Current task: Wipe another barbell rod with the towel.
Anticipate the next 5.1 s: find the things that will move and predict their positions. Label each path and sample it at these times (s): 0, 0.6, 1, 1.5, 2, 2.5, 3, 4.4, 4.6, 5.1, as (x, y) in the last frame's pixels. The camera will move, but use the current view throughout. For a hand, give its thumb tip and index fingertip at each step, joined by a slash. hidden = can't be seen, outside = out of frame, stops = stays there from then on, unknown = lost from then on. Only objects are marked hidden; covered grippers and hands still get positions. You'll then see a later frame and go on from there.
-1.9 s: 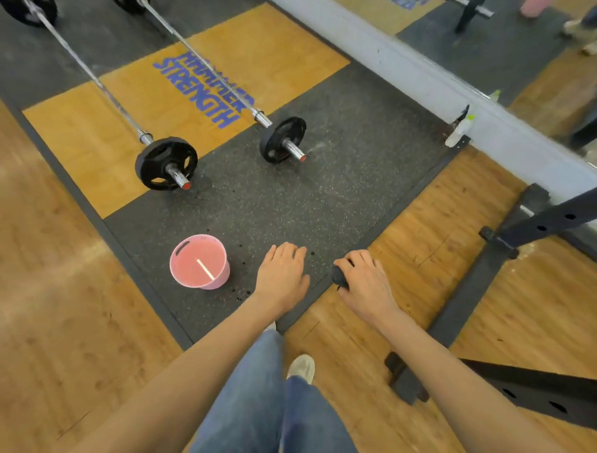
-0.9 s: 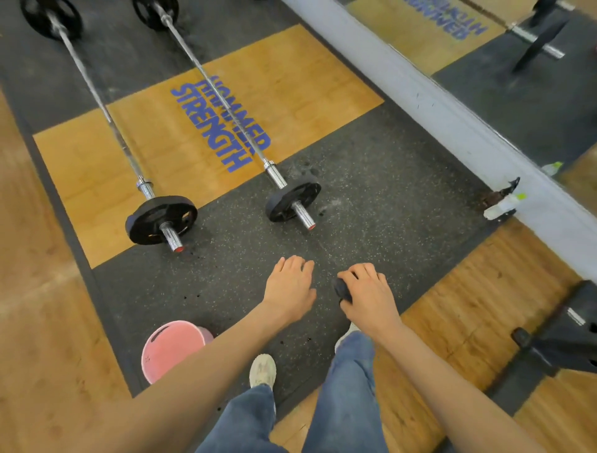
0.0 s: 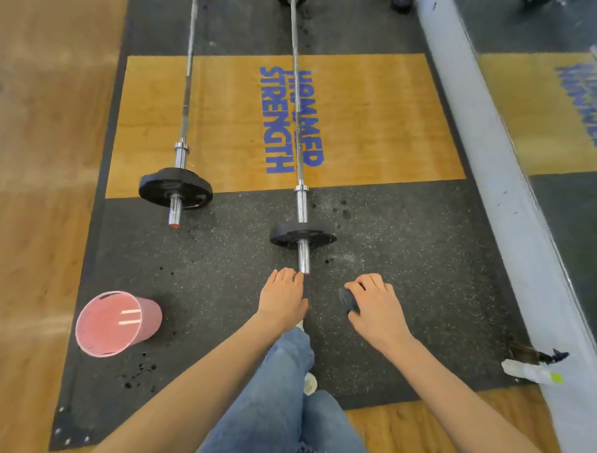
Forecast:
dark gray towel: (349, 300) (348, 240) (372, 191) (389, 199) (359, 245) (332, 263) (309, 263) (299, 266) (300, 255) (302, 258)
left hand: (306, 293)/(300, 268) (307, 240)/(293, 225) (341, 215)/(321, 211) (379, 235)/(358, 241) (355, 271)/(339, 276) (330, 275)/(317, 279) (315, 274)/(302, 275) (319, 270)/(303, 273) stops
right hand: (347, 305)/(344, 279) (352, 245)/(342, 230) (376, 191)/(360, 184) (396, 199)/(379, 198) (368, 246)/(353, 246) (338, 264)/(325, 264) (315, 264)/(303, 262) (304, 269)/(295, 267) (303, 261)/(294, 258) (304, 258)/(294, 254)

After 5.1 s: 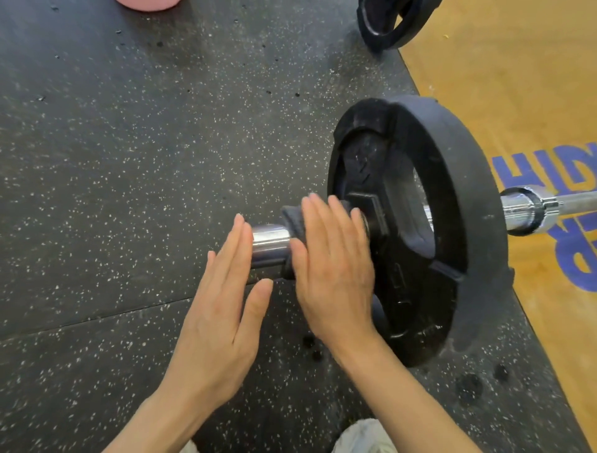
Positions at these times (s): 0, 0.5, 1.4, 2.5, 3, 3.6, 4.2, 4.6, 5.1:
dark gray towel: (303, 229) (281, 226) (279, 228) (311, 248) (315, 250) (304, 270) (323, 271) (315, 246) (307, 212)
chrome barbell with black plates: (410, 229) (410, 229) (410, 229) (437, 227) (442, 232) (453, 253) (451, 248) (444, 234) (429, 201)
left hand: (265, 277)/(249, 221) (262, 265)/(249, 217) (259, 263)/(249, 217) (245, 275)/(247, 229) (252, 284)/(247, 238) (251, 327)/(248, 282) (260, 305)/(257, 257) (257, 278)/(254, 236) (245, 217)/(245, 185)
right hand: (302, 233)/(311, 200) (267, 245)/(275, 209) (279, 244)/(287, 207) (319, 251)/(322, 213) (320, 252)/(322, 220) (312, 266)/(303, 251) (327, 280)/(331, 244) (296, 266)/(310, 226) (310, 219)/(316, 180)

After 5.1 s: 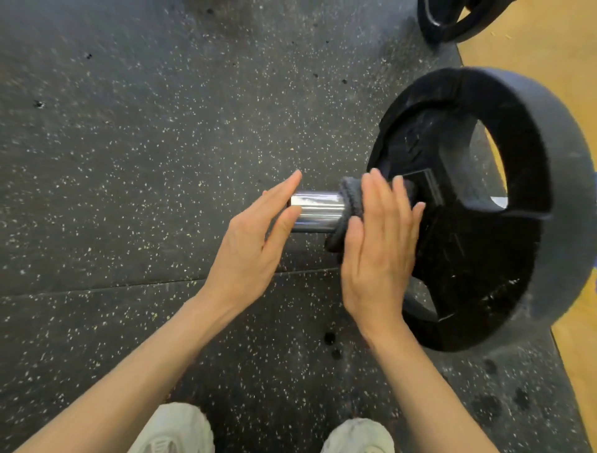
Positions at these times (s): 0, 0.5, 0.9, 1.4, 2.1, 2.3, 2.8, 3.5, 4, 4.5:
dark gray towel: (356, 207) (348, 176) (321, 157) (354, 153) (325, 136) (358, 137) (344, 118) (341, 147) (352, 184) (354, 208)
chrome barbell with black plates: (466, 210) (456, 190) (446, 165) (447, 157) (440, 134) (441, 129) (442, 125) (447, 156) (463, 188) (467, 231)
left hand: (293, 205)/(295, 171) (295, 182)/(298, 151) (276, 175)/(279, 138) (293, 161)/(301, 127) (288, 130)/(300, 100) (290, 124)/(302, 95) (289, 122)/(298, 93) (290, 159)/(296, 124) (292, 198)/(297, 157) (315, 207)/(313, 188)
right hand: (360, 216)/(370, 175) (340, 187)/(350, 149) (312, 175)/(317, 133) (335, 172)/(358, 132) (314, 161)/(336, 119) (352, 156)/(384, 121) (332, 107)/(327, 109) (325, 163)/(322, 147) (331, 135)/(330, 172) (351, 206)/(348, 205)

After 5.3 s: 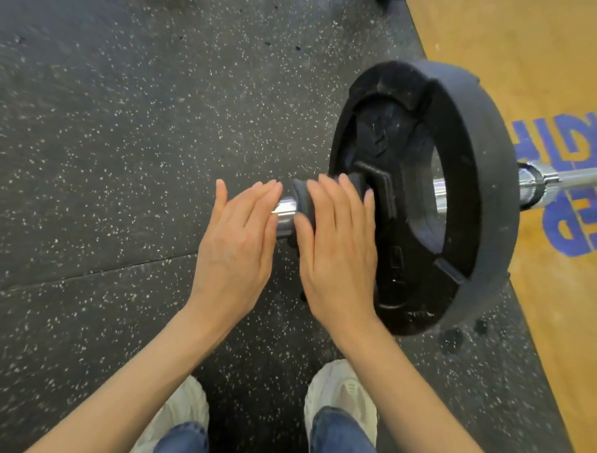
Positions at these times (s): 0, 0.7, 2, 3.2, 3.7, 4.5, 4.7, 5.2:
dark gray towel: (317, 201) (336, 257) (301, 188) (308, 156) (301, 173) (339, 167) (355, 151) outside
chrome barbell with black plates: (415, 199) (442, 262) (415, 188) (408, 163) (408, 171) (551, 169) stops
left hand: (264, 212)/(269, 187) (278, 291)/(284, 250) (261, 195)/(269, 160) (209, 168)/(222, 140) (236, 173)/(240, 128) (307, 130)/(306, 74) (306, 74)/(313, 25) (475, 149)/(451, 79)
right hand: (309, 212)/(312, 192) (315, 247)/(298, 263) (288, 193)/(295, 167) (270, 163)/(279, 136) (295, 206)/(282, 146) (331, 191)/(333, 117) (344, 184)/(361, 85) (581, 177)/outside

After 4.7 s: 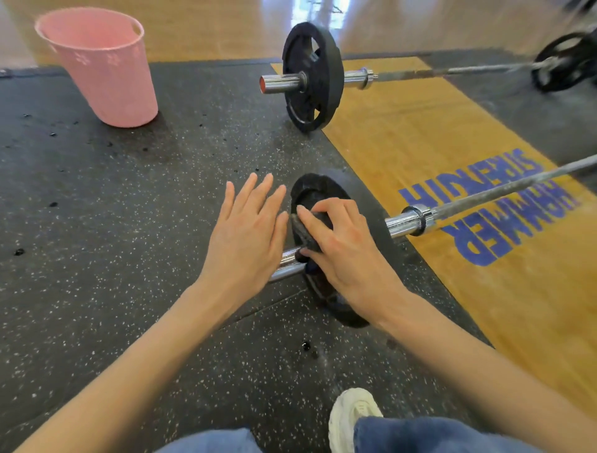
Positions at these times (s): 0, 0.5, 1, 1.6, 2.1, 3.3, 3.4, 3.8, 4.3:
dark gray towel: (312, 235) (420, 237) (415, 249) (370, 241) (356, 228) (376, 227) (379, 226) (367, 233) (378, 235)
chrome barbell with black plates: (406, 222) (406, 222) (406, 222) (406, 222) (406, 222) (406, 222) (406, 222) (406, 222) (446, 205)
left hand: (284, 212)/(279, 185) (360, 226)/(346, 195) (389, 226)/(372, 189) (386, 212)/(371, 177) (375, 215)/(363, 180) (378, 196)/(358, 172) (377, 195)/(356, 172) (369, 199)/(353, 171) (374, 221)/(365, 183)
right hand: (311, 253)/(307, 207) (403, 228)/(411, 189) (407, 247)/(407, 220) (375, 255)/(368, 219) (354, 242)/(347, 215) (372, 236)/(365, 217) (368, 236)/(360, 216) (357, 248)/(348, 225) (374, 237)/(362, 224)

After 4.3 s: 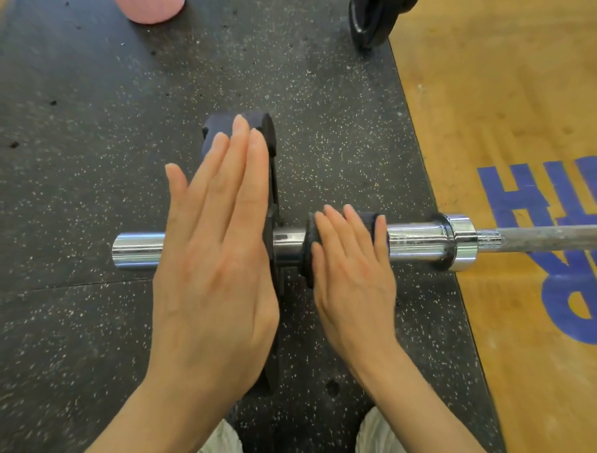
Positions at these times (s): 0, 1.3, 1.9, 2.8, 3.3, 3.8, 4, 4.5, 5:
dark gray towel: (340, 238) (335, 274) (330, 264) (326, 214) (344, 198) (333, 169) (328, 168) (330, 162) (332, 184)
chrome barbell with black plates: (359, 244) (377, 293) (369, 275) (354, 213) (353, 190) (363, 163) (356, 156) (354, 162) (359, 184)
left hand: (239, 219)/(244, 132) (234, 319)/(255, 230) (242, 265)/(268, 185) (260, 165)/(258, 105) (254, 117)/(244, 51) (258, 96)/(261, 16) (256, 84)/(257, 7) (254, 107)/(256, 24) (245, 169)/(248, 93)
right hand: (325, 240)/(326, 211) (288, 257)/(289, 277) (289, 242)/(293, 260) (305, 235)/(296, 194) (352, 220)/(333, 175) (320, 193)/(313, 145) (314, 194)/(301, 151) (290, 169)/(294, 162) (294, 189)/(292, 183)

